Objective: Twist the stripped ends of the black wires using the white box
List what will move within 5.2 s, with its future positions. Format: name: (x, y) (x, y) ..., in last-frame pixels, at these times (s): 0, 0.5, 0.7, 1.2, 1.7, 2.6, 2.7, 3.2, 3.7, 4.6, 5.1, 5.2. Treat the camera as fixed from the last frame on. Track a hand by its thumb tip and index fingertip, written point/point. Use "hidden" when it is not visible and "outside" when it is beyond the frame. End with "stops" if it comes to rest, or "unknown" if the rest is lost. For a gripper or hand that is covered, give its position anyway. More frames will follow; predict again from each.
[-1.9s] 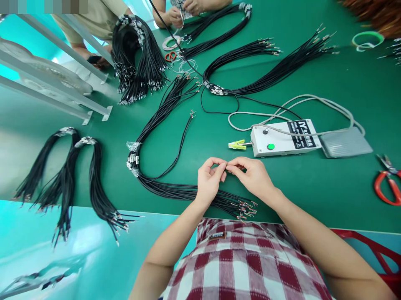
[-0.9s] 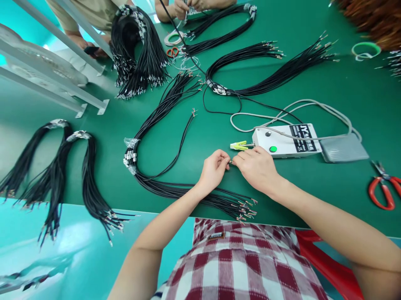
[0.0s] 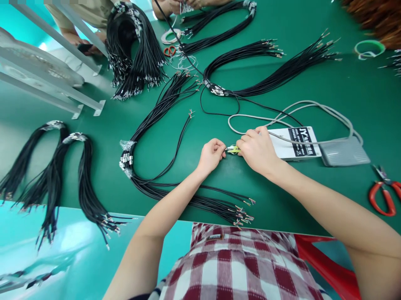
black wire with stripped ends: (172, 184) (174, 183) (172, 185) (165, 190) (168, 194) (169, 193) (169, 192) (164, 159) (173, 163) stops
black wire with stripped ends: hidden hidden hidden hidden hidden hidden hidden (186, 188) (186, 188) (180, 192) stops
left hand: (227, 146)/(224, 148) (228, 146)/(225, 149) (227, 147)/(225, 149) (218, 145)/(214, 149) (227, 178)/(225, 174) (225, 184)/(224, 186) (222, 180)/(221, 182) (177, 127)/(170, 120) (248, 188)/(250, 190) (238, 181)/(231, 183) (239, 177)/(234, 176) (237, 176)/(232, 176)
right hand: (241, 145)/(241, 151) (243, 152)/(244, 146) (280, 160)/(277, 153) (275, 166)/(270, 162) (230, 176)/(229, 180) (236, 178)/(236, 182) (242, 175)/(241, 179) (249, 174)/(247, 174) (262, 172)/(258, 173) (234, 179)/(234, 178) (235, 179)/(237, 184) (237, 178)/(237, 183)

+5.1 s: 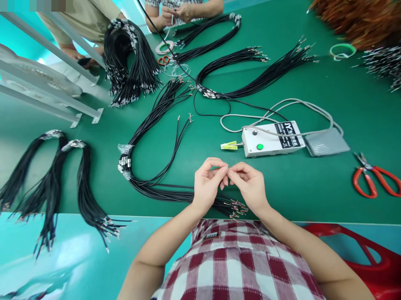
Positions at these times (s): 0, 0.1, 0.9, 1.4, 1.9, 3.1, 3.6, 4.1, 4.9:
black wire with stripped ends: (175, 186) (176, 186) (174, 186) (173, 185) (171, 185) (169, 186) (168, 185) (180, 160) (180, 160)
left hand: (229, 168)/(226, 168) (228, 167)/(224, 168) (225, 165)/(221, 168) (220, 152)/(215, 156) (219, 144)/(216, 147) (221, 145)/(218, 147) (211, 145)/(206, 149) (161, 128)/(155, 130) (233, 184)/(237, 187)
right hand: (226, 171)/(229, 175) (228, 169)/(229, 174) (224, 168)/(227, 165) (229, 150)/(230, 147) (234, 144)/(236, 149) (267, 160)/(262, 155) (265, 165)/(262, 158) (253, 176)/(247, 170) (247, 177)/(242, 174)

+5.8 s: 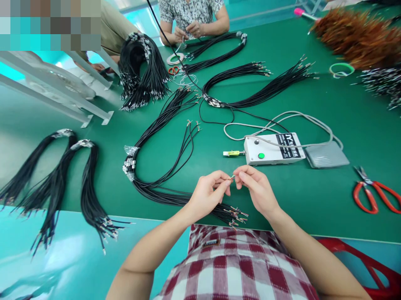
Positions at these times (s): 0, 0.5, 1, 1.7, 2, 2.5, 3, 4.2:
left hand: (232, 180)/(232, 185) (231, 180)/(231, 187) (227, 180)/(229, 172) (230, 182)/(229, 172) (230, 185)/(231, 173) (233, 187)/(231, 175) (225, 175)/(230, 176) (226, 174)/(225, 178)
right hand: (238, 172)/(234, 175) (235, 177)/(233, 181) (234, 178)/(233, 183) (232, 181)/(233, 178) (233, 181)/(233, 180) (228, 182)/(229, 184) stops

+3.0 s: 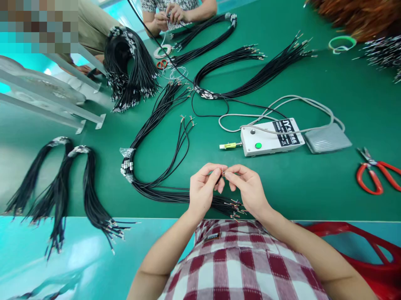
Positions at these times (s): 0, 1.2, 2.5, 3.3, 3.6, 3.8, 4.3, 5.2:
black wire with stripped ends: (175, 188) (176, 188) (170, 190) (179, 188) (173, 186) (171, 188) (161, 183) (163, 182)
left hand: (220, 169)/(226, 169) (222, 168)/(221, 171) (231, 175)/(224, 165) (230, 171)/(233, 173) (227, 163)/(226, 167) (226, 163)/(226, 168) (215, 147)/(214, 151) (218, 145)/(217, 148)
right hand: (224, 173)/(225, 176) (225, 173)/(225, 175) (219, 174)/(222, 175) (230, 172)/(233, 172) (231, 169)/(232, 163) (227, 164)/(233, 168) (230, 148)/(233, 144) (232, 147)/(232, 141)

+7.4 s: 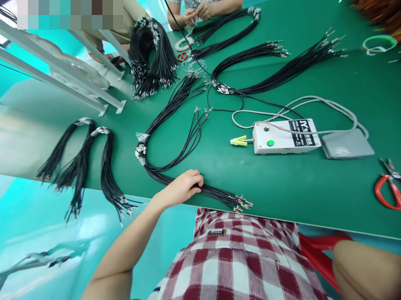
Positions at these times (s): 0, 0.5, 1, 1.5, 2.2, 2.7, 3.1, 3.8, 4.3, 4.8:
black wire with stripped ends: (175, 181) (187, 178) (187, 183) (177, 178) (176, 178) (178, 180) (182, 180) (186, 177) (186, 179) (182, 179)
left hand: (201, 187)/(202, 190) (217, 188)/(216, 189) (235, 203)/(243, 208) (226, 160)/(231, 157) (218, 159)/(220, 153) (223, 163)/(225, 155) (238, 168)/(237, 165) (242, 170)/(241, 165) (234, 169)/(237, 170) (229, 158)/(227, 162)

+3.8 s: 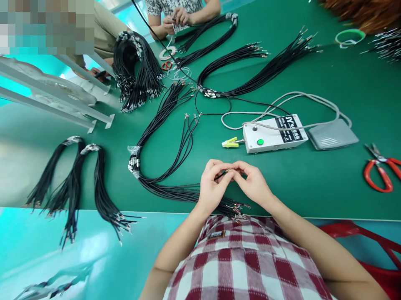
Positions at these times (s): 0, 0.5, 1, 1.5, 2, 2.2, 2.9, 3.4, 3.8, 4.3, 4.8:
black wire with stripped ends: (179, 186) (180, 188) (176, 188) (175, 186) (171, 186) (170, 183) (172, 179) (173, 178) (174, 178) (175, 178) (173, 183)
left hand: (234, 172)/(233, 167) (227, 171)/(230, 172) (221, 161)/(220, 165) (221, 159)/(223, 164) (217, 153)/(218, 156) (217, 147)/(217, 150) (219, 142)/(219, 145) (219, 142)/(218, 146) (219, 143)/(220, 146) (218, 143)/(220, 146) (211, 143)/(211, 145)
right hand: (230, 171)/(228, 173) (232, 169)/(232, 174) (228, 165)/(228, 160) (228, 161)/(233, 163) (230, 147)/(232, 147) (234, 142)/(236, 142) (232, 138)/(236, 147) (231, 138)/(236, 147) (232, 138)/(236, 147) (255, 141)/(250, 136) (265, 152)/(261, 147)

